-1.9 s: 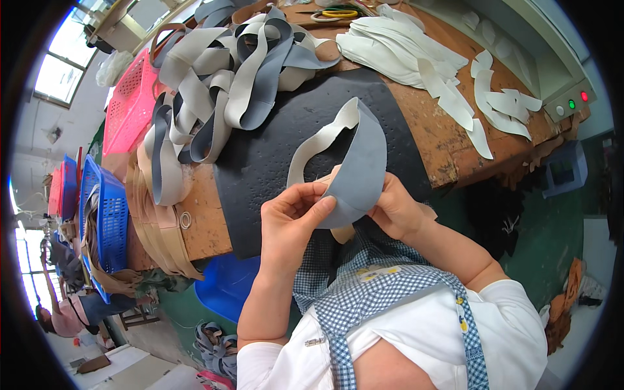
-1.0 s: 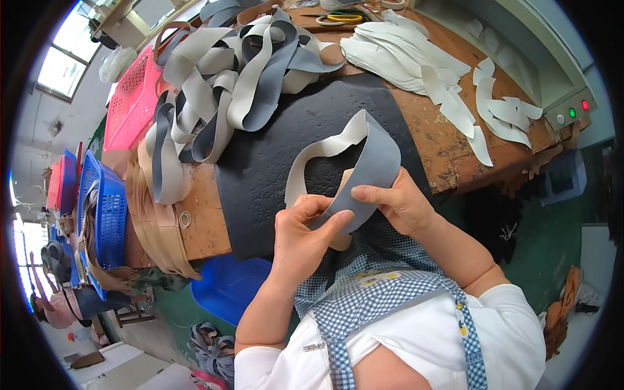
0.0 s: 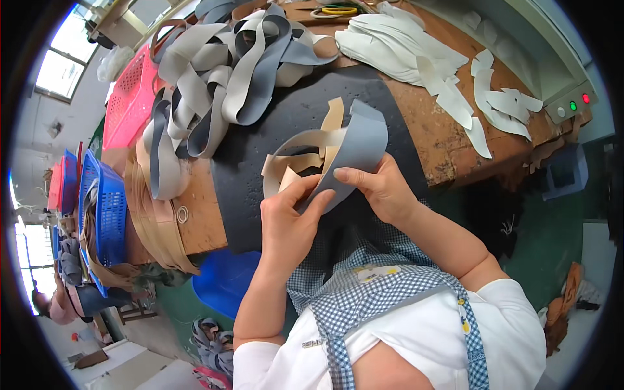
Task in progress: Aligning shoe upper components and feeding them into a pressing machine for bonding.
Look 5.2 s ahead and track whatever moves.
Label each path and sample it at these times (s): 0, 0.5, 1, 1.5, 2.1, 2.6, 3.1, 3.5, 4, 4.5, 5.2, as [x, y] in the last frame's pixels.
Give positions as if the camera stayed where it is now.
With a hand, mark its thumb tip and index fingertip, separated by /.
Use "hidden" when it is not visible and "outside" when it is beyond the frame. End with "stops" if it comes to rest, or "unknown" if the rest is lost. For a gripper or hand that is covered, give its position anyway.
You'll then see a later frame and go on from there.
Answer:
grey leather shoe upper loop: [357, 151] [353, 149] [348, 149] [342, 174] [338, 177] [340, 178] [336, 191] [342, 175] [323, 139] [318, 159] [303, 182]
tan lining strip: [304, 162] [300, 166] [299, 166] [297, 169] [297, 171] [298, 171] [293, 175] [298, 179] [264, 175] [356, 109] [331, 145]
left hand: [328, 196]/[323, 179] [327, 194]/[325, 183] [325, 191]/[324, 184] [324, 193]/[322, 186] [326, 189]/[325, 187] [328, 192]/[328, 189] [326, 186]/[325, 183] [330, 207]/[325, 205] [299, 200]/[298, 194] [299, 188]/[299, 182] [312, 184]/[307, 164]
right hand: [342, 170]/[334, 152] [340, 170]/[331, 157] [336, 168]/[329, 153] [339, 161]/[331, 142] [338, 155]/[330, 135] [342, 157]/[335, 134] [331, 169]/[321, 145] [339, 131]/[336, 124] [355, 77]/[356, 58] [348, 187]/[345, 155] [347, 221]/[349, 203]

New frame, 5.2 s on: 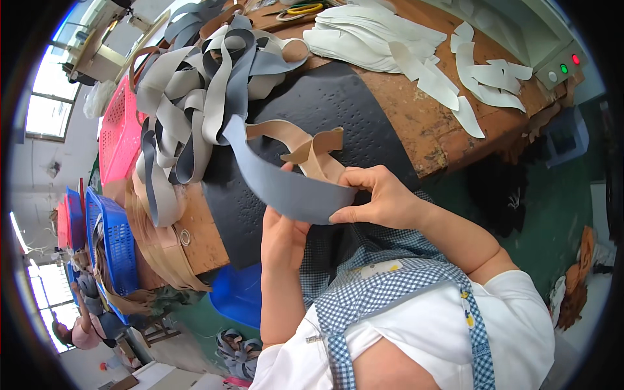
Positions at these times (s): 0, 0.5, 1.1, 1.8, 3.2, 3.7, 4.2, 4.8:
grey leather shoe upper loop: [288, 193] [278, 205] [271, 213] [267, 208] [274, 195] [279, 195] [273, 193] [279, 210]
tan lining strip: [310, 151] [299, 162] [305, 166] [310, 161] [312, 160] [308, 158] [309, 160] [314, 166]
left hand: [296, 194]/[291, 172] [289, 212]/[294, 203] [291, 221]/[278, 205] [295, 213]/[283, 202] [284, 203]/[279, 192] [298, 205]/[292, 198] [292, 204]/[286, 196] [266, 200]/[266, 189]
right hand: [336, 227]/[337, 208] [323, 233]/[326, 214] [324, 230]/[330, 216] [323, 215]/[330, 210] [324, 205]/[324, 203] [318, 202]/[317, 198] [319, 208]/[318, 203] [320, 222]/[321, 218]

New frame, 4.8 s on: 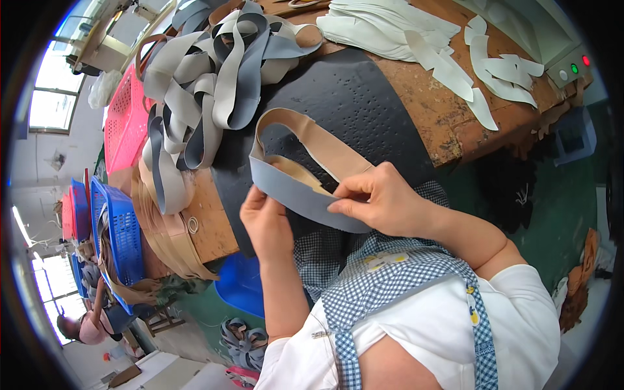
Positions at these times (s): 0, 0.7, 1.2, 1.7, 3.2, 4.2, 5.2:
grey leather shoe upper loop: [293, 195] [298, 179] [291, 178] [289, 177] [284, 158] [300, 176] [297, 174]
tan lining strip: [330, 151] [325, 147] [328, 150] [327, 150] [303, 199] [309, 211] [318, 206]
left hand: [279, 185]/[279, 174] [262, 184]/[292, 159] [301, 185]/[300, 176] [302, 184]/[299, 175] [353, 208]/[343, 180] [349, 202]/[353, 190] [347, 217]/[350, 188]

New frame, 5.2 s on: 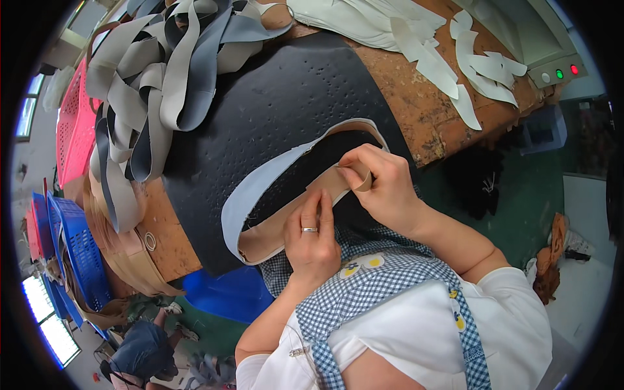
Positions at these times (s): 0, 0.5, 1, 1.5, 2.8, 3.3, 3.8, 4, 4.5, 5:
grey leather shoe upper loop: [261, 180] [265, 183] [284, 185] [301, 190] [296, 181] [292, 169] [308, 166] [316, 180] stops
tan lining strip: [288, 216] [278, 227] [275, 237] [362, 170] [291, 229] [295, 223] [290, 226] [374, 163] [374, 162] [379, 160]
left hand: [320, 225]/[323, 193] [332, 217]/[331, 181] [334, 213]/[336, 173] [333, 213]/[345, 171] [349, 200]/[367, 159] [371, 164]/[376, 155] [349, 189]/[344, 162] [344, 200]/[362, 166] [346, 204]/[369, 162] [349, 206]/[372, 166]
right hand: [345, 169]/[347, 162] [360, 167]/[363, 160] [366, 160]/[369, 158] [381, 161]/[382, 159] [393, 160]/[400, 162] [396, 162]/[398, 153] [394, 168]/[393, 151] [391, 161]/[397, 152] [393, 152]/[397, 148] [396, 146]/[403, 135]

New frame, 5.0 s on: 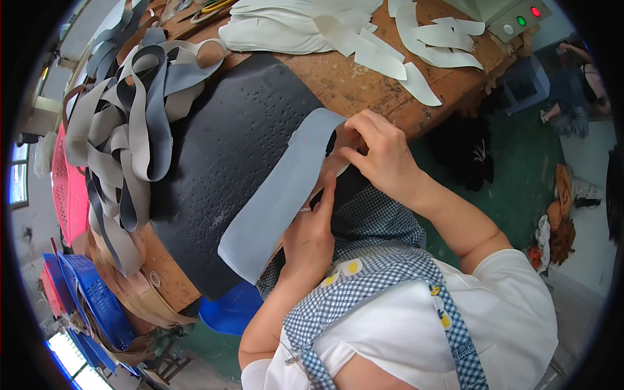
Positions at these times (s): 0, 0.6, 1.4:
grey leather shoe upper loop: [278, 195] [212, 172] [214, 109]
tan lining strip: [333, 166] [206, 205] [191, 139]
left hand: [318, 215]/[328, 173] [315, 188]/[306, 162] [297, 224]/[298, 206]
right hand: [348, 148]/[350, 135] [266, 152]/[264, 143] [310, 180]/[299, 174]

